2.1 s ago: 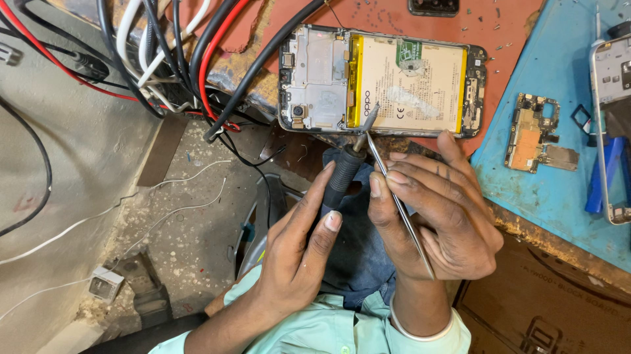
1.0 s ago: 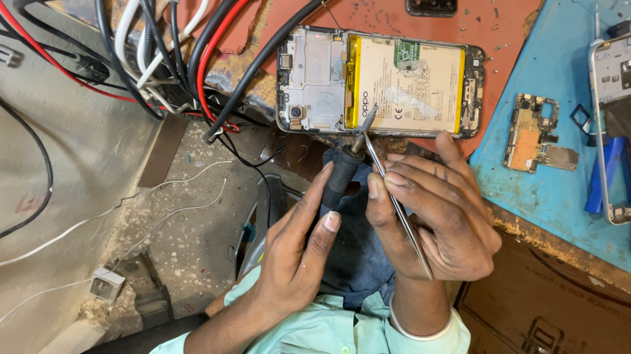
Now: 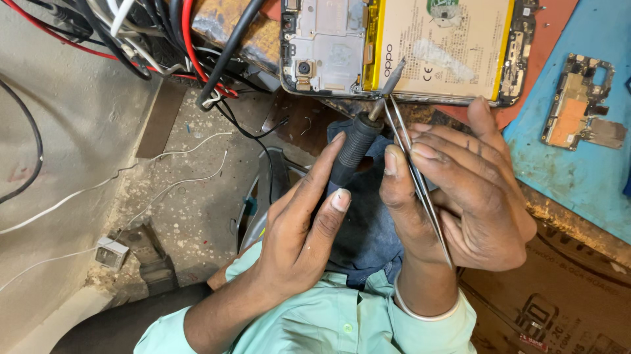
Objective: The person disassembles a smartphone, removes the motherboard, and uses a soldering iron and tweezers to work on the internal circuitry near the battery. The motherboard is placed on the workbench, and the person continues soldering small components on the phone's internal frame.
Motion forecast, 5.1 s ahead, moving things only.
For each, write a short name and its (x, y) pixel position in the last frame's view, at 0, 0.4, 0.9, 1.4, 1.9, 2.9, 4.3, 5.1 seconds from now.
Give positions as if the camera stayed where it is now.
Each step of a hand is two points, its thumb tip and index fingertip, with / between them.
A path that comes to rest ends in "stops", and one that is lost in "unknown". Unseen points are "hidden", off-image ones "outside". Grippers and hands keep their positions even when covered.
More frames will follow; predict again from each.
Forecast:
curved metal tweezers: (420, 181) (421, 182) (419, 179) (417, 178) (415, 179) (453, 166) (447, 172) (400, 184)
right hand: (392, 151)/(423, 152) (396, 156)/(433, 155) (395, 149)/(423, 154) (395, 146)/(422, 151) (393, 148)/(421, 150) (427, 142)/(472, 133) (428, 136)/(459, 131) (378, 171)/(412, 187)

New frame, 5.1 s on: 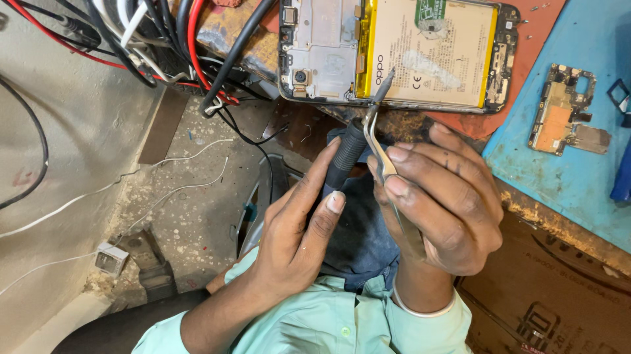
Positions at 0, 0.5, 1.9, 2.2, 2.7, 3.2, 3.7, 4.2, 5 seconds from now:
curved metal tweezers: (392, 185) (439, 211) (395, 180) (420, 193) (440, 182) (432, 183) (423, 182) stops
right hand: (371, 173)/(403, 188) (422, 216)/(445, 186) (372, 181)/(408, 163) (398, 182)/(435, 171) (413, 188)/(450, 167) (416, 169)/(444, 159) (393, 163)/(422, 149) (393, 170)/(423, 148) (389, 174)/(425, 144)

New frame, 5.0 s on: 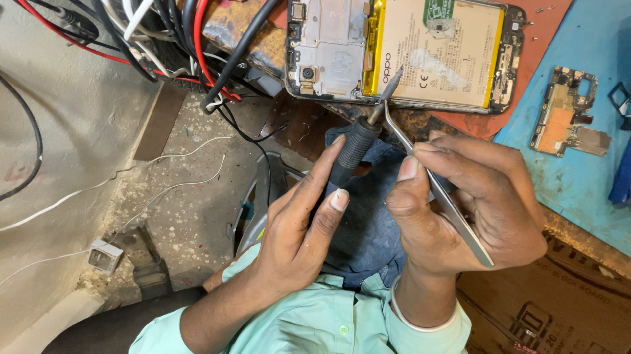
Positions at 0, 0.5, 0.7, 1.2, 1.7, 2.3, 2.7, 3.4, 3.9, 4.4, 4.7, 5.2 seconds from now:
curved metal tweezers: (436, 184) (436, 184) (434, 184) (433, 183) (435, 185) (448, 183) (470, 207) (464, 198) (462, 199) (463, 195) (462, 197) (432, 212)
right hand: (398, 176)/(436, 146) (398, 177)/(434, 146) (397, 174)/(433, 145) (396, 176)/(433, 146) (398, 178)/(435, 147) (424, 157)/(459, 146) (427, 161)/(456, 142) (408, 158)/(441, 136) (409, 157)/(440, 136) (408, 150)/(437, 133) (408, 152)/(438, 134) (398, 160)/(422, 153)

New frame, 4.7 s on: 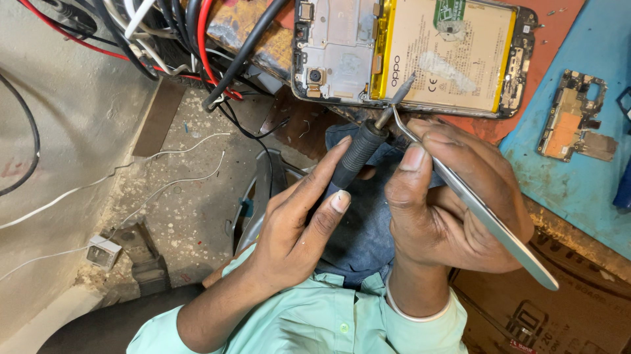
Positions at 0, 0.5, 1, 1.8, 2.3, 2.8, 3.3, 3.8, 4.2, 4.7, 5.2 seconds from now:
curved metal tweezers: (471, 202) (440, 216) (446, 208) (452, 204) (453, 203) (454, 202) (452, 204) (439, 206) (442, 206) (436, 209) (418, 206)
right hand: (417, 154)/(448, 137) (406, 162)/(431, 156) (409, 152)/(435, 146) (412, 153)/(441, 144) (412, 152)/(441, 144) (412, 154)/(443, 144) (413, 154)/(441, 148) (406, 150)/(429, 146) (407, 152)/(434, 144) (404, 157)/(437, 154) (390, 149)/(411, 154)

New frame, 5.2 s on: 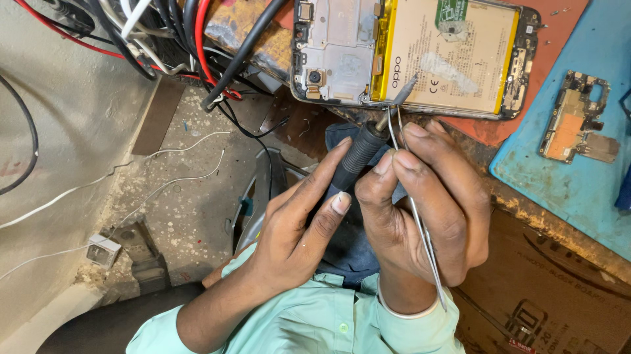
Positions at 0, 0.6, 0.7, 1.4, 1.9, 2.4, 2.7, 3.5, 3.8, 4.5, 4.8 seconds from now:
black-handled soldering iron: (363, 149) (362, 149) (362, 149) (362, 149) (363, 149) (362, 149) (362, 149) (360, 151) (358, 152) (351, 175) (352, 175)
curved metal tweezers: (417, 208) (417, 210) (417, 210) (420, 210) (420, 211) (419, 210) (427, 212) (426, 213) (428, 216) (470, 221) (457, 218)
left hand: (343, 201)/(341, 143) (342, 201)/(341, 143) (341, 200)/(342, 144) (341, 200)/(342, 144) (342, 202)/(341, 144) (341, 199)/(341, 144) (341, 200)/(341, 143) (340, 201)/(342, 145) (337, 201)/(345, 147) (323, 207)/(344, 170) (322, 204)/(346, 169)
right hand: (389, 150)/(410, 156) (387, 154)/(411, 156) (388, 153)/(410, 154) (391, 154)/(415, 154) (390, 156)/(419, 156) (391, 153)/(416, 157) (396, 155)/(424, 160) (396, 157)/(419, 159) (397, 164)/(424, 166) (445, 170)/(476, 172) (421, 173)/(462, 171)

